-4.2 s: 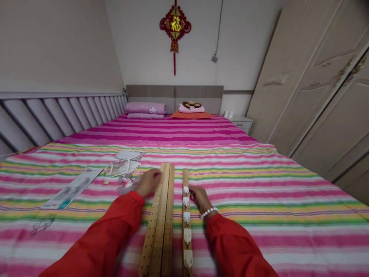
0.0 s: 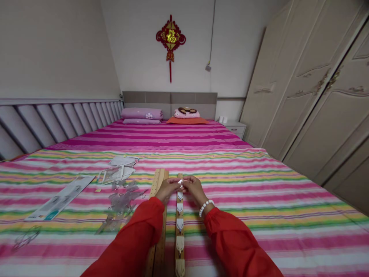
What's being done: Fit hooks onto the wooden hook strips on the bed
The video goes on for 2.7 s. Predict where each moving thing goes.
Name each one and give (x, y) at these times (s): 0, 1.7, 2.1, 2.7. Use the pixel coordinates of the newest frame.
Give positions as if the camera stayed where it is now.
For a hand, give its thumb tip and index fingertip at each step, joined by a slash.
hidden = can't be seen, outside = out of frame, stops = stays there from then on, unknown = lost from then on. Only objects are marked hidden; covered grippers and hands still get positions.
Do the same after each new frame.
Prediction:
right hand: (181, 182)/(183, 179) (181, 184)/(185, 187) (182, 181)/(182, 179) (181, 180)/(183, 180)

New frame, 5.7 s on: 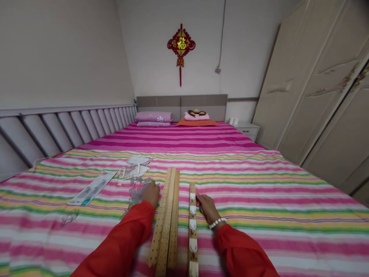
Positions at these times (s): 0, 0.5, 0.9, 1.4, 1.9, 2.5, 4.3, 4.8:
clear adhesive hook: hidden (149, 182) (170, 186) (193, 191) (195, 194) (195, 184) (193, 188) (193, 188)
left hand: (155, 191)/(158, 193) (154, 189)/(156, 189) (171, 189)/(170, 183) (189, 189)/(186, 184) (197, 193)/(192, 190) (196, 184)/(192, 183) (192, 190)/(194, 189) (194, 190)/(197, 191)
right hand: (196, 191)/(199, 202) (197, 192)/(200, 202) (198, 185)/(195, 191) (196, 193)/(196, 189) (196, 195)/(197, 193) (197, 182)/(198, 179) (194, 189)/(188, 187) (192, 188)/(187, 187)

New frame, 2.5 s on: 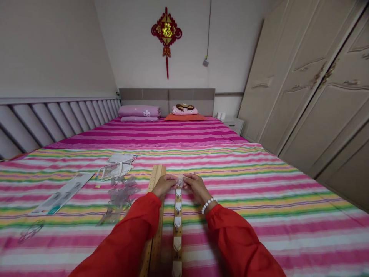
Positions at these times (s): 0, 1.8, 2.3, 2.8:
clear adhesive hook: (180, 181) (179, 185) (179, 185) (220, 175)
left hand: (182, 181)/(177, 180) (179, 187)/(181, 186) (181, 186)/(184, 187) unknown
right hand: (183, 178)/(184, 176) (181, 186)/(175, 184) (179, 185)/(174, 184) (187, 192)/(188, 194)

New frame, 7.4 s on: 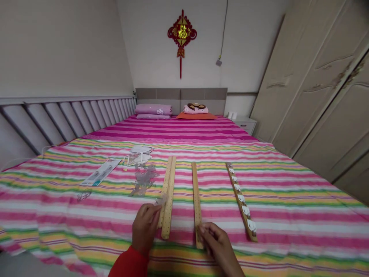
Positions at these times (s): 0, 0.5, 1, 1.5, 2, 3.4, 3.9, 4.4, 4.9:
clear adhesive hook: (161, 201) (193, 229) (196, 228) (200, 232) (201, 227) (200, 230) (201, 232) (200, 233) (201, 229)
left hand: (158, 210)/(161, 208) (186, 237)/(191, 240) (188, 223)/(187, 217) (200, 231)/(197, 227) (200, 222)/(196, 222) (200, 223)/(197, 225) (205, 220)/(196, 225) (205, 222)/(194, 222) (202, 216)/(196, 223)
right hand: (202, 226)/(199, 232) (202, 221)/(196, 218) (204, 234)/(203, 225) (204, 232)/(203, 233) (205, 227)/(206, 234) (202, 234)/(203, 240) (203, 237)/(204, 241) (195, 236)/(201, 240) (200, 235)/(200, 235)

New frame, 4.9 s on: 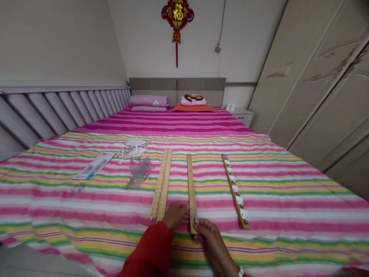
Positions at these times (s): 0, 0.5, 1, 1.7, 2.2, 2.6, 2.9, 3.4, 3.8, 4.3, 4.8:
clear adhesive hook: hidden hidden (144, 177) (185, 196) (194, 197) (193, 196) (193, 198) (192, 200) stops
left hand: (195, 206)/(189, 213) (144, 181)/(143, 182) (146, 179)/(145, 180) (181, 199)/(181, 196) (192, 200)/(192, 199) (192, 197)/(190, 197) (192, 198)/(189, 198) (192, 200)/(189, 200) (191, 200)/(188, 199) (192, 203)/(186, 200) (193, 206)/(186, 200)
right hand: (193, 224)/(193, 224) (206, 219)/(205, 217) (202, 212)/(202, 214) (196, 194)/(194, 191) (196, 193)/(197, 190) (194, 189)/(195, 187) (194, 191)/(194, 190) (193, 192)/(193, 191) (192, 192)/(193, 192) (192, 194)/(196, 191) (189, 195)/(196, 190)

